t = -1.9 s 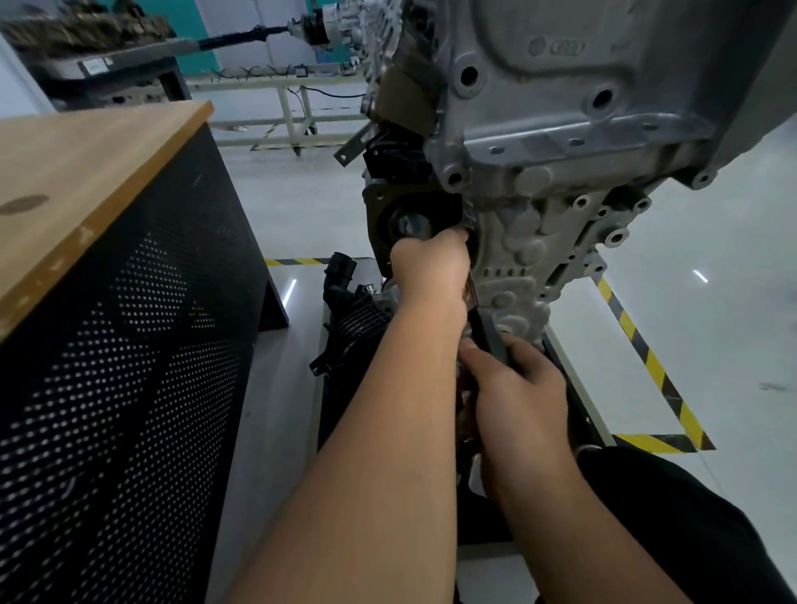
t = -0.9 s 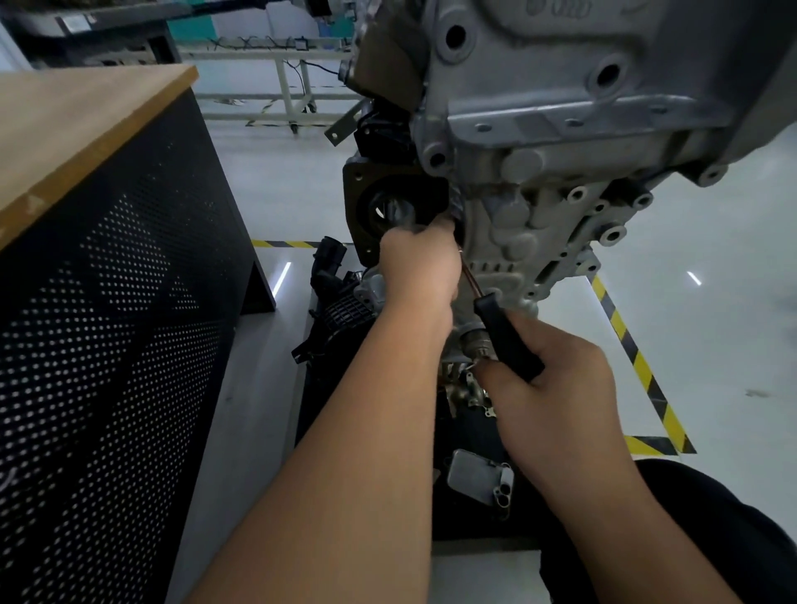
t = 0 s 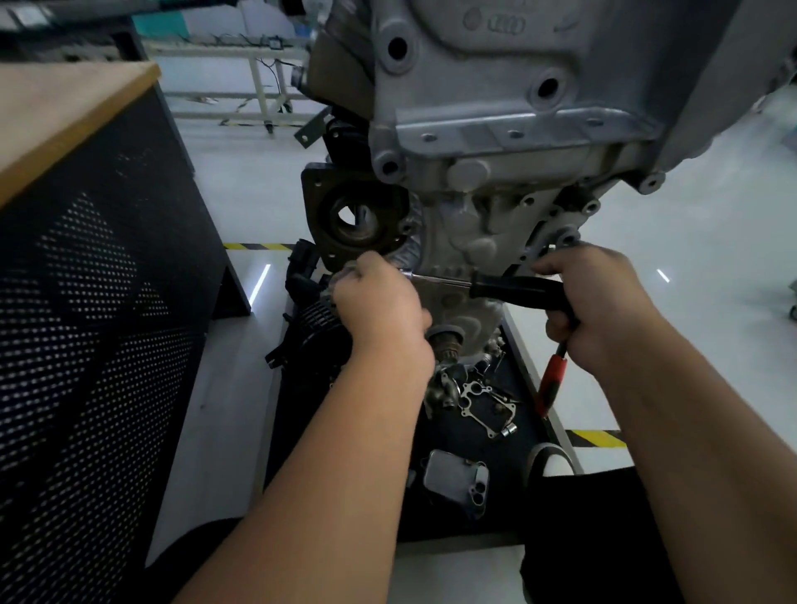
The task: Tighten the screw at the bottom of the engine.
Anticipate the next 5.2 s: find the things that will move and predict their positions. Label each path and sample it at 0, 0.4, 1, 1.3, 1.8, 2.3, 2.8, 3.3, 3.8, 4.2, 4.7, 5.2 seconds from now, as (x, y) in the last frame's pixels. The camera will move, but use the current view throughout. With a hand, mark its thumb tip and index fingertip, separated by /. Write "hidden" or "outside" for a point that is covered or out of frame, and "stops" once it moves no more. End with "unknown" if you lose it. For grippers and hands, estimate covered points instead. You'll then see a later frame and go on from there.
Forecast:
red-handled ratchet with black socket driver: (517, 290) (494, 282) (448, 349) (438, 354) (444, 330) (455, 331) (427, 337) (461, 342) (456, 343) (421, 352) (427, 323) (432, 352)
small metal screw: hidden (338, 218) hidden hidden hidden hidden (408, 231) (408, 231) (408, 231) (408, 231) hidden hidden
left hand: (378, 273)/(391, 274) (351, 228)/(378, 246) (396, 226)/(403, 263) (396, 230)/(397, 264) (405, 227)/(400, 234) (411, 235)/(401, 244) (423, 271)/(439, 301) (449, 273)/(441, 294) (441, 265)/(435, 286) (424, 256)/(424, 281) (416, 237)/(423, 244) (413, 241)/(399, 241)
right hand: (535, 279)/(543, 269) (517, 275)/(533, 262) (420, 355)/(428, 338) (411, 366)/(420, 355) (418, 342)/(423, 341) (435, 345)/(448, 330) (398, 371)/(426, 351) (458, 369)/(445, 376) (452, 369)/(454, 376) (437, 433)/(436, 401) (415, 397)/(428, 344) (424, 364)/(440, 334)

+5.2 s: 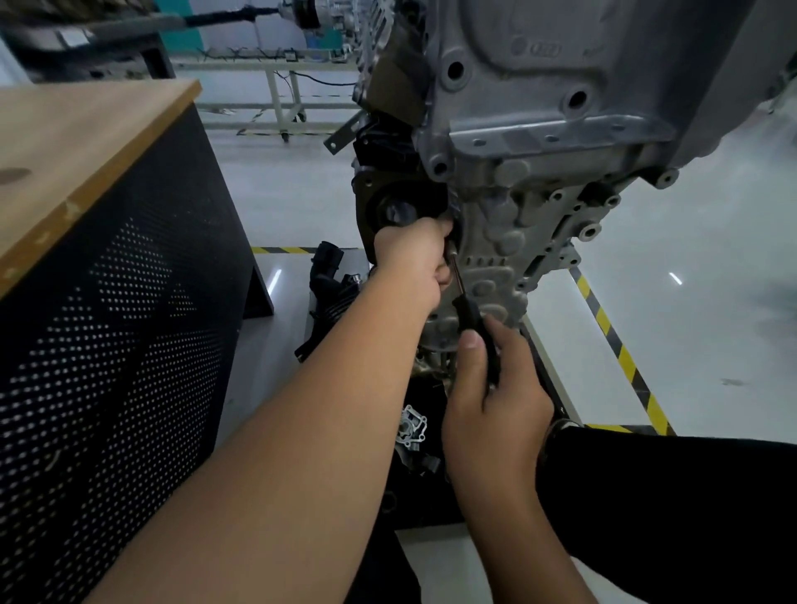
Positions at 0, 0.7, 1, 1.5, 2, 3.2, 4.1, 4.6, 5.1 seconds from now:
red-handled ratchet with black socket driver: (476, 326) (495, 317) (488, 315) (484, 303) (481, 319) (490, 324) (488, 312) (471, 313) (467, 308)
left hand: (448, 234)/(437, 234) (446, 222)/(432, 233) (438, 223)/(435, 249) (440, 219)/(442, 244) (446, 222)/(431, 235) (443, 225)/(432, 232) (446, 228)/(434, 237) (479, 265)/(481, 290) (470, 255)/(470, 279)
right hand: (471, 335)/(480, 312) (505, 334)/(501, 314) (507, 330)/(502, 312) (495, 314)/(495, 296) (465, 329)/(483, 304) (481, 333)/(496, 305) (464, 322)/(481, 322) (453, 324)/(476, 292) (553, 360)/(543, 342)

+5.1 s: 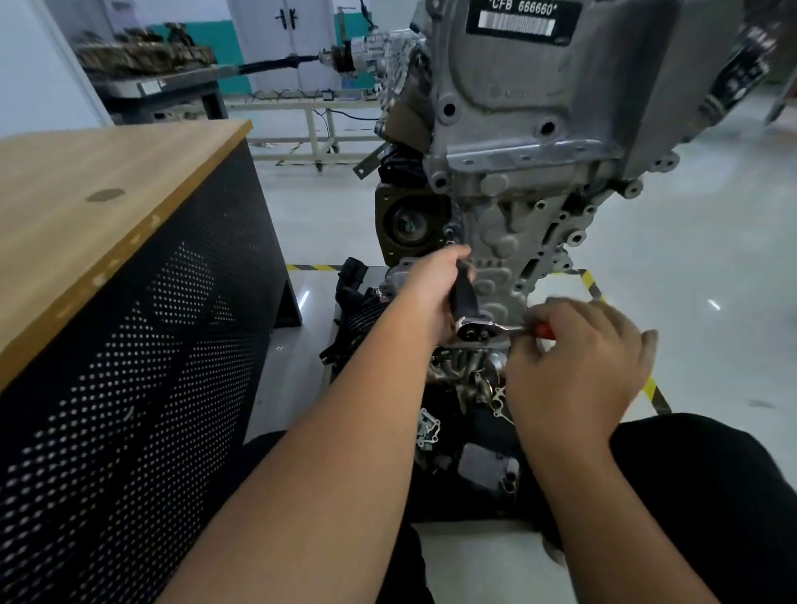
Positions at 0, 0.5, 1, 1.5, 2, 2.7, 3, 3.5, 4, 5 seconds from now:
red-handled ratchet with black socket driver: (463, 296) (470, 301) (464, 320) (445, 309) (480, 301) (468, 314) (495, 302) (482, 301) (478, 309) (467, 309)
left hand: (469, 255)/(467, 274) (472, 258)/(469, 272) (475, 277)/(478, 297) (471, 280)/(458, 293) (434, 235)/(436, 245) (453, 235)/(440, 237) (454, 237)/(442, 243) stops
right hand: (531, 336)/(524, 321) (457, 346)/(482, 346) (477, 361)/(478, 348) (423, 361)/(424, 370) (476, 298)/(481, 320) (478, 308)/(468, 320) (474, 309)/(495, 293) (470, 293)/(473, 326) (458, 300)/(469, 321) (476, 300)/(464, 332)

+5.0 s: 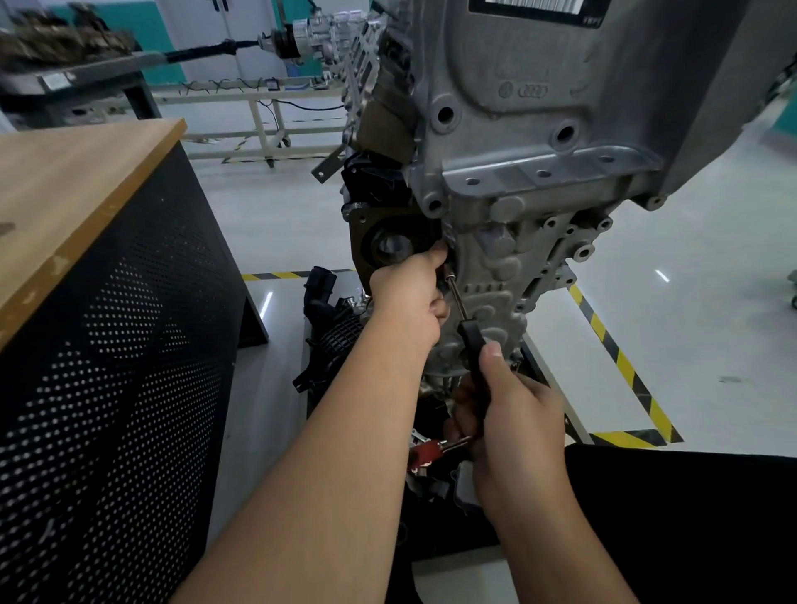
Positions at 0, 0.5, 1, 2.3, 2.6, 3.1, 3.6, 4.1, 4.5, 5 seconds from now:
red-handled ratchet with black socket driver: (476, 355) (479, 360) (491, 351) (467, 355) (448, 377) (459, 330) (491, 355) (578, 380) (593, 375) (594, 367)
left hand: (448, 256)/(435, 264) (444, 263)/(435, 266) (445, 259)/(434, 265) (464, 291)/(476, 322) (455, 311)/(455, 351) (477, 337)/(487, 369) (418, 266)/(455, 302) (433, 239)/(431, 282) (431, 258)/(431, 261) (433, 257)/(429, 259)
right hand: (486, 343)/(474, 385) (485, 346)/(467, 375) (470, 348)/(480, 373) (522, 367)/(531, 387) (481, 456)/(472, 440) (445, 258)/(433, 279) (479, 338)/(478, 376) (544, 388)/(552, 399) (557, 378)/(558, 396) (560, 367)/(561, 384)

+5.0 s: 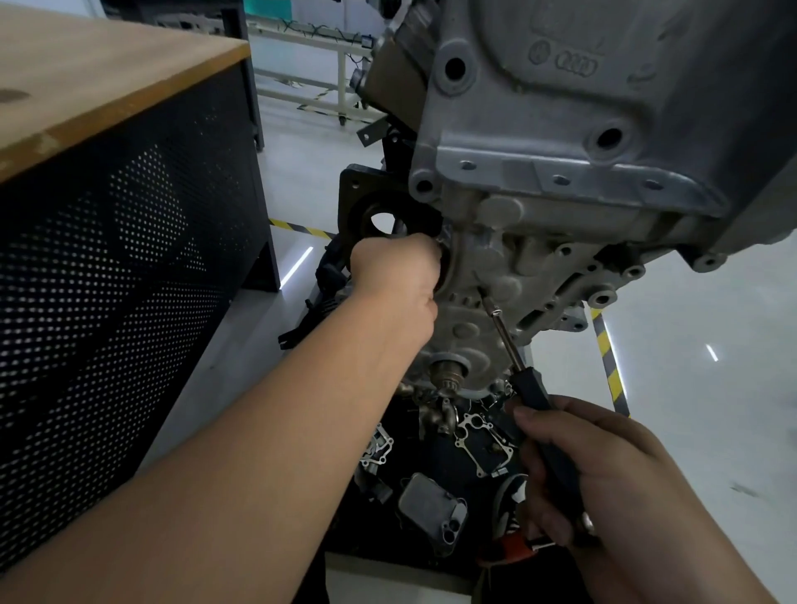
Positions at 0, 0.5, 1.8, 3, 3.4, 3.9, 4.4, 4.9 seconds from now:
red-handled ratchet with black socket driver: (548, 438) (521, 434) (445, 365) (420, 369) (432, 384) (425, 385) (411, 391) (422, 376)
left hand: (429, 251)/(421, 251) (434, 247)/(427, 247) (435, 257)/(419, 256) (466, 314)/(471, 340) (458, 309)/(483, 365) (458, 328)/(446, 369) (458, 344)/(431, 363) (484, 285)/(454, 336)
right hand: (505, 425)/(504, 444) (486, 409)/(488, 448) (421, 368)/(412, 385) (386, 394)/(427, 354) (433, 462)/(457, 434) (459, 483)/(446, 465) (453, 478)/(423, 453) (371, 410)/(388, 390)

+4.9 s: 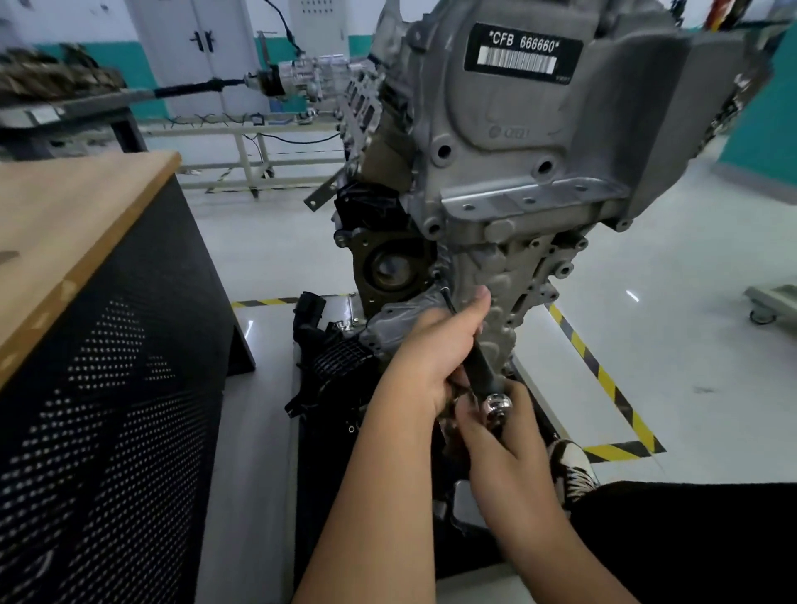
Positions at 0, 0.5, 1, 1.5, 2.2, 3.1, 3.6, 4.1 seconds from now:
red-handled ratchet with black socket driver: (478, 364) (488, 359) (473, 371) (471, 358) (501, 416) (500, 414) (477, 417) (455, 420)
small metal screw: (437, 275) (437, 275) (437, 275) (437, 275) (402, 335) (400, 336) (397, 353) hidden
left hand: (494, 285)/(483, 329) (471, 296)/(475, 321) (459, 288)/(467, 324) (380, 348)/(389, 333) (400, 328)/(401, 333) (394, 327)/(406, 332) (395, 344)/(400, 354) (395, 321)/(395, 324)
right hand: (459, 398)/(460, 382) (535, 399)/(545, 374) (448, 386)/(463, 353) (466, 363)/(459, 367) (478, 442)/(492, 399) (486, 446)/(486, 400) unknown

